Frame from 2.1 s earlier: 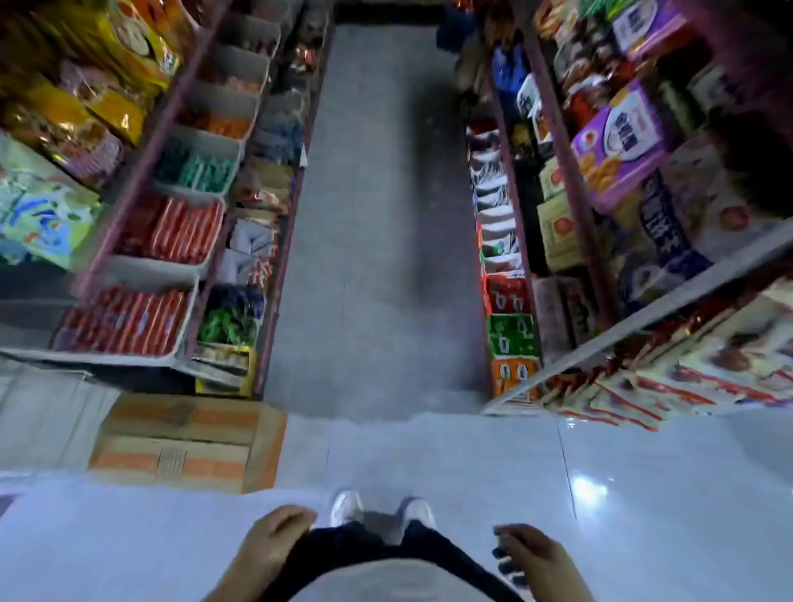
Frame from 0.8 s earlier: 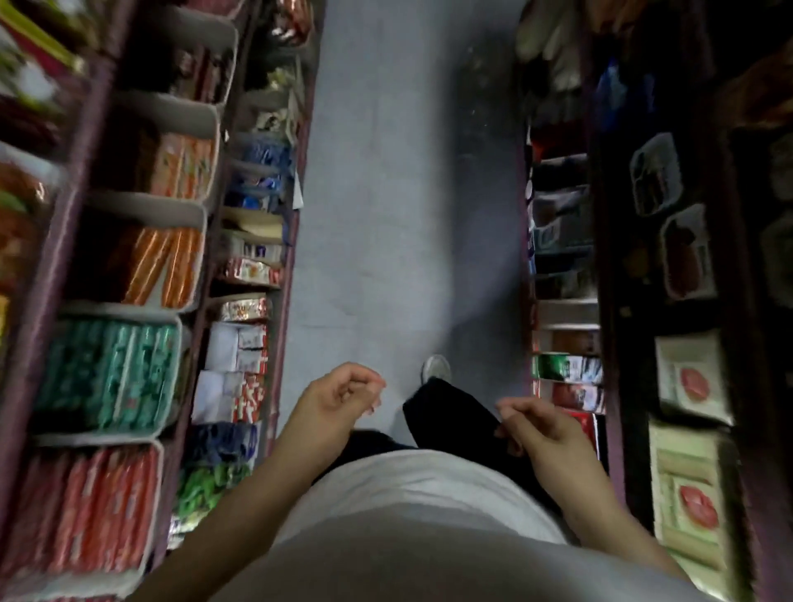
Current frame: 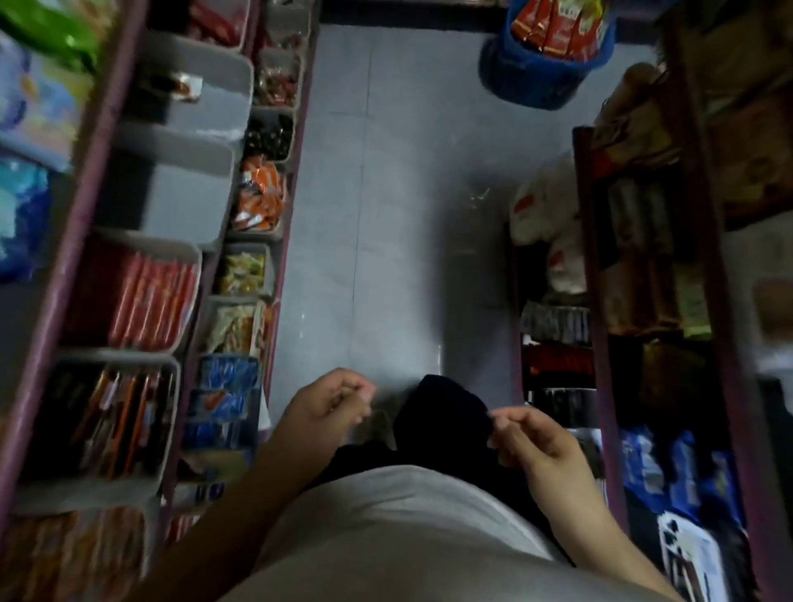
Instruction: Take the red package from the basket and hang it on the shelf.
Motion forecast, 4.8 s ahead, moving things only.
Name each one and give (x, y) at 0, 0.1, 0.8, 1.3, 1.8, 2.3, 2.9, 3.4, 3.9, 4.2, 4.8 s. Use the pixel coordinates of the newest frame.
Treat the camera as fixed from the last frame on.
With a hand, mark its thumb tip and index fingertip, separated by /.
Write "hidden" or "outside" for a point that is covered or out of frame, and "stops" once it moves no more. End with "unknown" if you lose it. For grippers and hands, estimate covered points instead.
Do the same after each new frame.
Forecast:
red crown-topped snack package: hidden hidden (544, 20) (544, 20) (544, 20) (542, 30) outside outside outside outside outside
red crown-topped snack package: (564, 25) (564, 25) (564, 25) (564, 25) (564, 25) (560, 28) outside outside outside outside outside
left hand: (360, 392)/(373, 398) (379, 306)/(394, 304) outside outside outside (558, 5)/(554, 12) outside outside outside outside outside
right hand: (494, 422)/(484, 422) (494, 350)/(484, 349) outside outside outside (557, 21)/(572, 20) outside outside outside outside outside

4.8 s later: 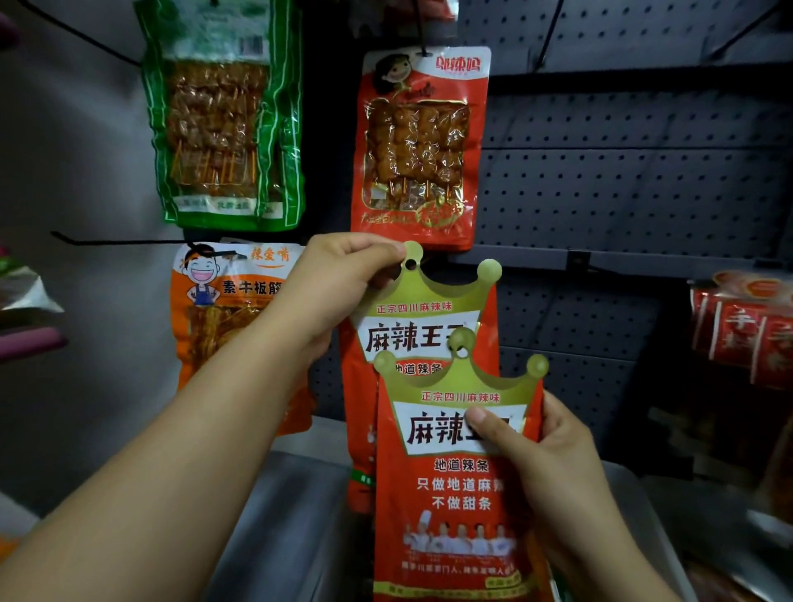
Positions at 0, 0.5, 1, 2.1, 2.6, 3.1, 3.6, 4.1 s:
red crown-topped snack package: (411, 366) (407, 362) (424, 345) hidden hidden hidden hidden hidden
red crown-topped snack package: (458, 478) (453, 476) (479, 440) (408, 402) (410, 393) (417, 376) (413, 345) (424, 324)
left hand: (403, 246)/(411, 252) (394, 242)/(404, 256) (399, 256)/(398, 243) (400, 241)/(407, 247) (404, 242)/(410, 250) (402, 269)/(400, 263) (401, 310)/(392, 300) (409, 296)/(403, 299)
right hand: (465, 420)/(474, 399) (463, 413)/(470, 392) (514, 387)/(503, 391) (455, 334)/(436, 345) (455, 327)/(445, 343) (449, 344)/(454, 357) (451, 316)/(465, 321) (457, 300)/(475, 305)

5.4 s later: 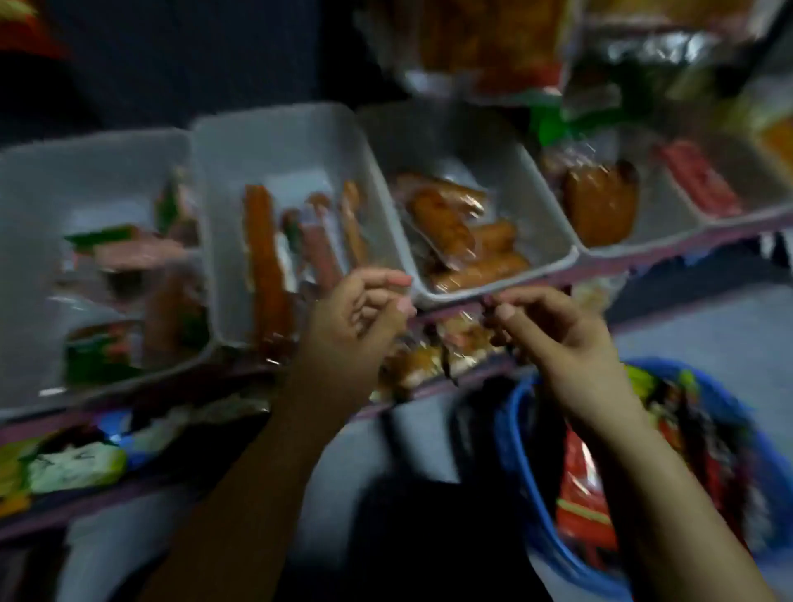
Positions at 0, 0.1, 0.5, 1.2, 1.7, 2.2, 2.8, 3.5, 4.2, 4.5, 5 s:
red crown-topped snack package: (589, 478) (589, 478) (613, 465) (544, 407) (588, 427) (583, 425) (471, 355) hidden hidden hidden outside
red crown-topped snack package with green stripe: hidden hidden hidden hidden (689, 470) (661, 474) (622, 364) outside outside outside outside
left hand: (406, 307)/(412, 291) (497, 372)/(504, 361) (580, 464)/(563, 441) (526, 397)/(516, 382) (568, 413)/(559, 398) (561, 413)/(556, 398) (439, 353)/(436, 336) unknown
right hand: (496, 312)/(492, 307) (598, 371)/(594, 371) (656, 479)/(661, 463) (678, 440)/(670, 427) (718, 477)/(710, 460) (645, 457)/(693, 424) (634, 333)/(628, 325) unknown

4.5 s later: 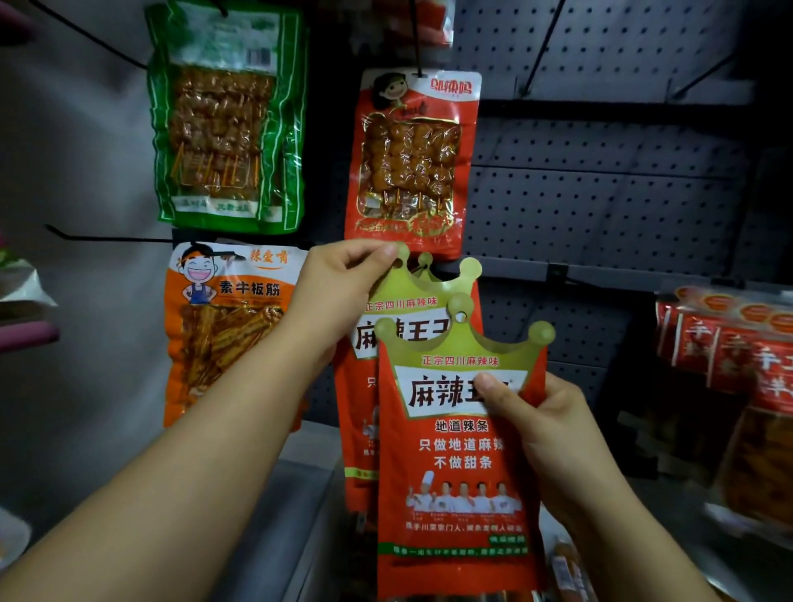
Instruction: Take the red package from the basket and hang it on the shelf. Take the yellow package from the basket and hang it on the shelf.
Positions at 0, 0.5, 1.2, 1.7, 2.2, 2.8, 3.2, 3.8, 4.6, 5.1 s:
red crown-topped snack package: (387, 370) (399, 366) (405, 345) (432, 302) hidden hidden hidden hidden hidden hidden
red crown-topped snack package with green stripe: (458, 449) (456, 441) (443, 406) (414, 403) (410, 381) (413, 357) (407, 335) (409, 335) hidden hidden
left hand: (395, 243)/(406, 244) (406, 258)/(414, 262) (382, 299)/(372, 291) (411, 286)/(413, 292) (405, 236)/(406, 245) (394, 306)/(358, 277) (396, 304)/(380, 297) (383, 399)/(363, 381) outside unknown
right hand: (477, 379)/(468, 385) (475, 384)/(466, 388) (462, 360)/(462, 361) (432, 360)/(429, 344) (442, 329)/(429, 333) (445, 329)/(449, 350) (443, 317)/(464, 323) (426, 394)/(445, 392) unknown

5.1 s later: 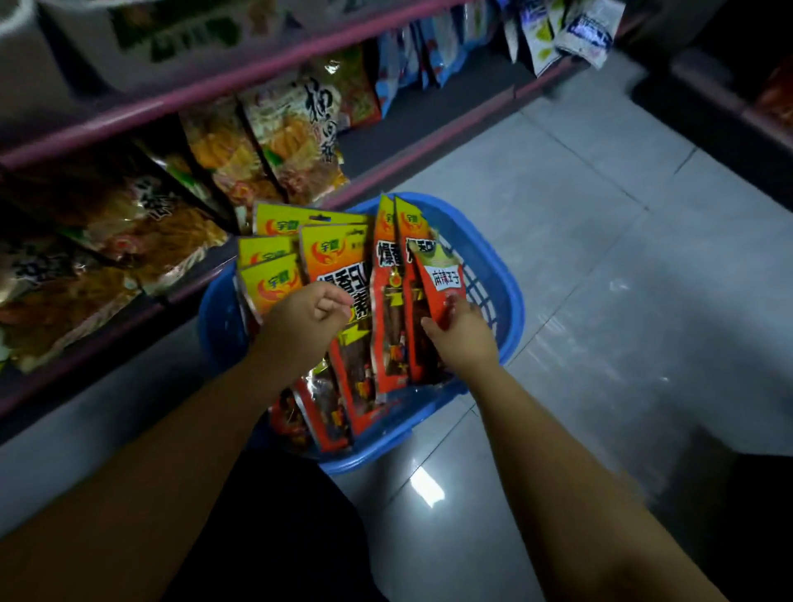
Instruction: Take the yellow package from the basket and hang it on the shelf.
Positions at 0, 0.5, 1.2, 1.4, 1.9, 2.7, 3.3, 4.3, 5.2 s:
red crown-topped snack package: (444, 298) (366, 308) (259, 267) (245, 276) (42, 256) hidden hidden hidden hidden
yellow and orange snack package: (419, 279) (419, 279) (385, 316) (385, 319) (349, 254) hidden hidden hidden hidden
left hand: (348, 305)/(355, 303) (338, 286)/(341, 289) (202, 233)/(208, 235) (183, 245)/(191, 248) outside unknown
right hand: (425, 318)/(448, 302) (377, 309)/(380, 301) (363, 287)/(385, 272) (357, 289)/(391, 251) (353, 182)/(351, 160) unknown

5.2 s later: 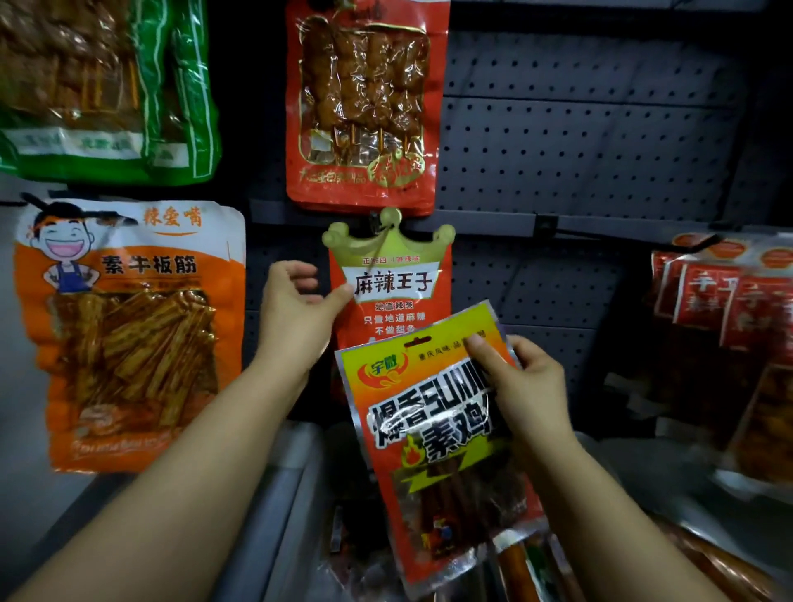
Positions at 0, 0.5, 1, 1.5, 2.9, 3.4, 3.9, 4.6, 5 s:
yellow and orange snack package: (444, 441) (618, 468) (726, 423) (683, 442) (537, 320) (707, 478) hidden hidden hidden
left hand: (349, 279)/(317, 267) (549, 310)/(552, 304) (686, 222)/(689, 185) (629, 240)/(626, 214) (495, 383)/(466, 357) outside outside outside outside
right hand: (468, 338)/(472, 350) (675, 351)/(649, 360) outside/(792, 325) (765, 295)/(749, 349) (590, 391)/(601, 385) outside outside outside outside

